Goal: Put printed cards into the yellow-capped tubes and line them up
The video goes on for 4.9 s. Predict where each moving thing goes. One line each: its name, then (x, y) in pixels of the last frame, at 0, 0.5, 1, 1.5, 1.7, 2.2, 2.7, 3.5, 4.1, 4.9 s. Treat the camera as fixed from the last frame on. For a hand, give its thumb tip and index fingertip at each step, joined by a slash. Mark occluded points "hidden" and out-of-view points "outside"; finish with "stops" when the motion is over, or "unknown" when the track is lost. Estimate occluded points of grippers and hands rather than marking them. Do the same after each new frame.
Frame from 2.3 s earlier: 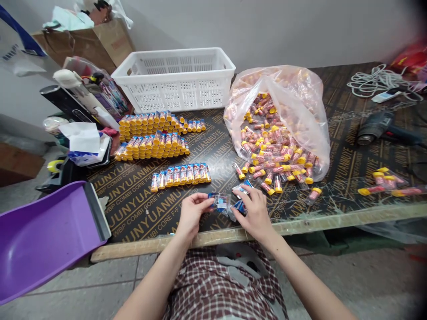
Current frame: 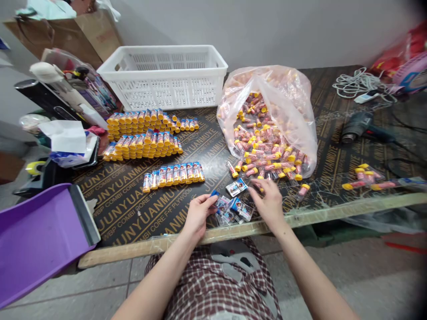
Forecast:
yellow-capped pink tube: (257, 186) (247, 193) (223, 208) (215, 214) (216, 216) (224, 221) (225, 221) (220, 218) (156, 179) (146, 182)
blue printed sleeve card: (220, 201) (211, 195) (207, 197) (209, 200) (213, 207) (222, 214) (223, 214) (218, 211) (156, 176) (146, 180)
left hand: (221, 197)/(217, 199) (211, 190)/(210, 194) (201, 186)/(200, 193) (216, 199)/(212, 195) (221, 204)/(218, 199) (227, 209)/(227, 212) (230, 213)/(227, 213) (225, 210)/(222, 213) (159, 171)/(152, 175) (216, 205)/(219, 205)
right hand: (249, 190)/(248, 185) (250, 198)/(250, 190) (231, 219)/(225, 212) (226, 223)/(222, 209) (225, 225)/(222, 203) (232, 232)/(225, 197) (233, 233)/(227, 198) (225, 230)/(223, 195) (251, 175)/(249, 174) (249, 188)/(249, 184)

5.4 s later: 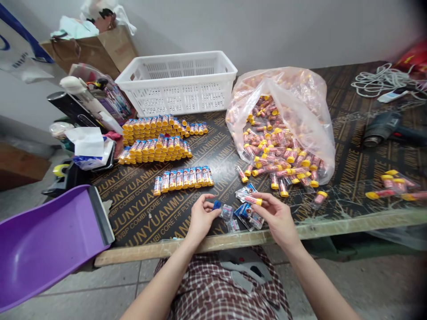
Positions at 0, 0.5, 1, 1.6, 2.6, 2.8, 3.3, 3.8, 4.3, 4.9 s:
yellow-capped pink tube: (253, 200) (251, 201) (249, 202) (237, 203) (237, 225) (237, 225) (236, 225) (236, 225) (185, 193) hidden
blue printed sleeve card: (223, 210) (224, 212) (220, 202) (216, 197) (235, 217) (235, 217) (234, 218) (234, 218) (183, 188) hidden
left hand: (223, 210)/(218, 201) (219, 210)/(220, 208) (220, 202)/(217, 200) (210, 190)/(208, 197) (241, 215)/(239, 217) (241, 216)/(239, 216) (239, 216)/(237, 218) (238, 215)/(235, 218) (190, 186)/(183, 190) (188, 184)/(185, 189)
right hand: (252, 204)/(252, 195) (252, 205)/(253, 196) (252, 206)/(252, 197) (246, 217)/(242, 206) (242, 236)/(234, 202) (243, 236)/(235, 202) (243, 237)/(235, 203) (243, 238)/(233, 204) (262, 191)/(269, 173) (277, 191)/(282, 180)

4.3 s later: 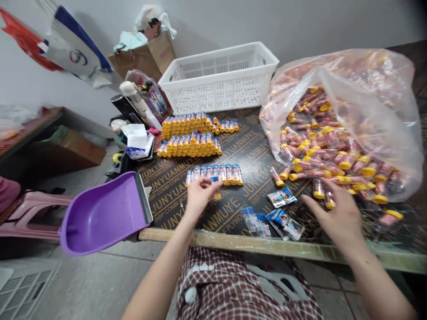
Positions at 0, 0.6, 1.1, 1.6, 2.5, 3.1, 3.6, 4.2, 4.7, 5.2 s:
yellow-capped pink tube: (330, 199) (331, 200) (357, 215) (290, 219) (260, 225) (270, 235) (270, 233) (232, 168) hidden hidden
blue printed sleeve card: (250, 220) (250, 220) (247, 206) (252, 205) (251, 207) (268, 227) (268, 225) (232, 165) hidden hidden
yellow-capped pink tube: (276, 177) (276, 177) (276, 177) (276, 177) (276, 177) (276, 177) (276, 177) (276, 177) (277, 176) (297, 195)
blue printed sleeve card: (263, 225) (263, 225) (263, 225) (263, 225) (263, 225) (263, 225) (263, 225) (263, 225) (263, 225) (255, 209)
left hand: (223, 183)/(214, 186) (219, 181)/(215, 186) (245, 203)/(238, 204) (250, 202)/(245, 201) (258, 209)/(250, 199) (275, 225)/(273, 225) (275, 224)/(272, 226) (239, 167)/(232, 163) (261, 217)/(255, 215) (255, 206)/(246, 198)
right hand: (304, 199)/(316, 179) (323, 201)/(331, 190) (355, 215)/(356, 207) (296, 228)/(295, 216) (275, 237)/(275, 215) (275, 249)/(272, 210) (272, 248)/(275, 209) (287, 198)/(285, 187) (275, 181)/(276, 172) (303, 200)/(301, 192)

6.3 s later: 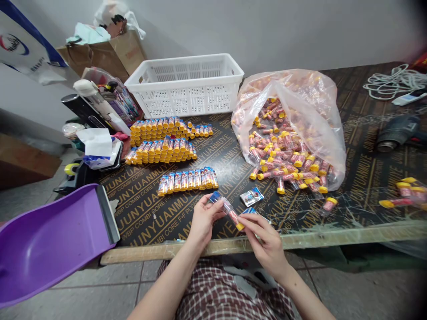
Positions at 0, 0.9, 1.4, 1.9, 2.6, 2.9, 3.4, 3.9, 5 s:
yellow-capped pink tube: (233, 216) (242, 232) (199, 205) (179, 196) (156, 186) stops
blue printed sleeve card: (220, 202) (239, 224) (197, 199) (178, 191) (157, 184) stops
yellow-capped pink tube: (280, 185) (280, 185) (280, 185) (280, 186) (270, 211) (263, 227) (254, 234) (262, 234) (262, 223)
blue printed sleeve card: hidden hidden hidden hidden (249, 216) (249, 217) (243, 218) (241, 220) (228, 210)
yellow-capped pink tube: hidden hidden hidden hidden (284, 205) (280, 219) stops
left hand: (224, 200)/(218, 197) (245, 223)/(242, 226) (203, 198)/(200, 201) unknown
right hand: (248, 229)/(237, 218) (246, 242)/(240, 208) (249, 222)/(257, 191) (278, 192)/(281, 183) (273, 215)/(269, 205) (267, 231)/(258, 220) (259, 236)/(250, 228) (266, 236)/(256, 230) (267, 228)/(260, 218)

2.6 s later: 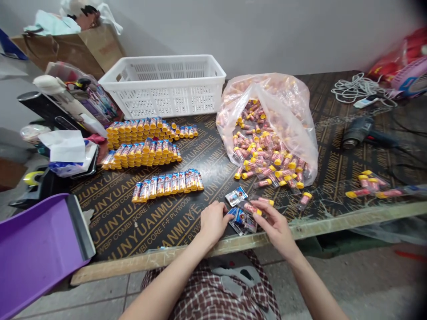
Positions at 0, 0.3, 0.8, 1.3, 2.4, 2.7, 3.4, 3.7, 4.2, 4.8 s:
yellow-capped pink tube: (253, 210) (246, 226) (238, 234) (246, 233) (245, 222) (235, 210) (216, 215) (218, 228) (222, 236) (220, 234)
blue printed sleeve card: (234, 216) (234, 217) (228, 218) (227, 221) (213, 211) (209, 206) (205, 207) (215, 217) (221, 227) (220, 225)
yellow-capped pink tube: (266, 202) (263, 216) stops
left hand: (232, 215)/(227, 215) (230, 216)/(226, 217) (227, 218)/(223, 220) (222, 217)/(221, 222) (216, 208)/(210, 211) (208, 202)/(206, 206) (205, 200)/(206, 200) (220, 215)/(218, 214) (228, 227)/(226, 224) (227, 226)/(224, 226)
right hand: (255, 213)/(252, 204) (250, 229)/(242, 219) (242, 235)/(234, 228) (249, 234)/(240, 230) (249, 227)/(243, 217) (242, 218)/(239, 210) (230, 229)/(222, 218) (228, 231)/(224, 205) (230, 244)/(220, 210) (228, 244)/(219, 209)

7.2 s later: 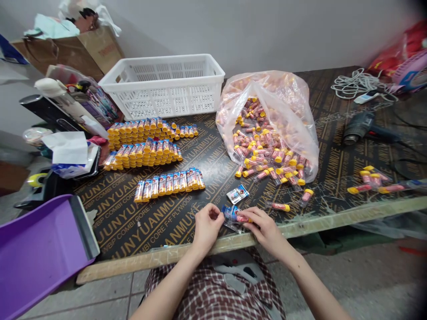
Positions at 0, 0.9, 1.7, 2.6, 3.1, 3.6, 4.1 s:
yellow-capped pink tube: (243, 219) (227, 212) (220, 223) (225, 229) (224, 229) (187, 189) (175, 176)
blue printed sleeve card: (228, 214) (204, 203) (216, 212) (223, 221) (222, 220) (186, 184) (175, 174)
left hand: (222, 214)/(221, 218) (197, 196)/(197, 203) (222, 216)/(222, 210) (227, 219)/(228, 222) (225, 218)/(227, 220) (194, 184)/(187, 185) (184, 169)/(182, 175)
right hand: (246, 222)/(237, 215) (236, 224)/(230, 212) (230, 227)/(234, 201) (233, 240)/(224, 205) (232, 239)/(224, 204) (218, 207)/(226, 176) (217, 170)/(214, 164)

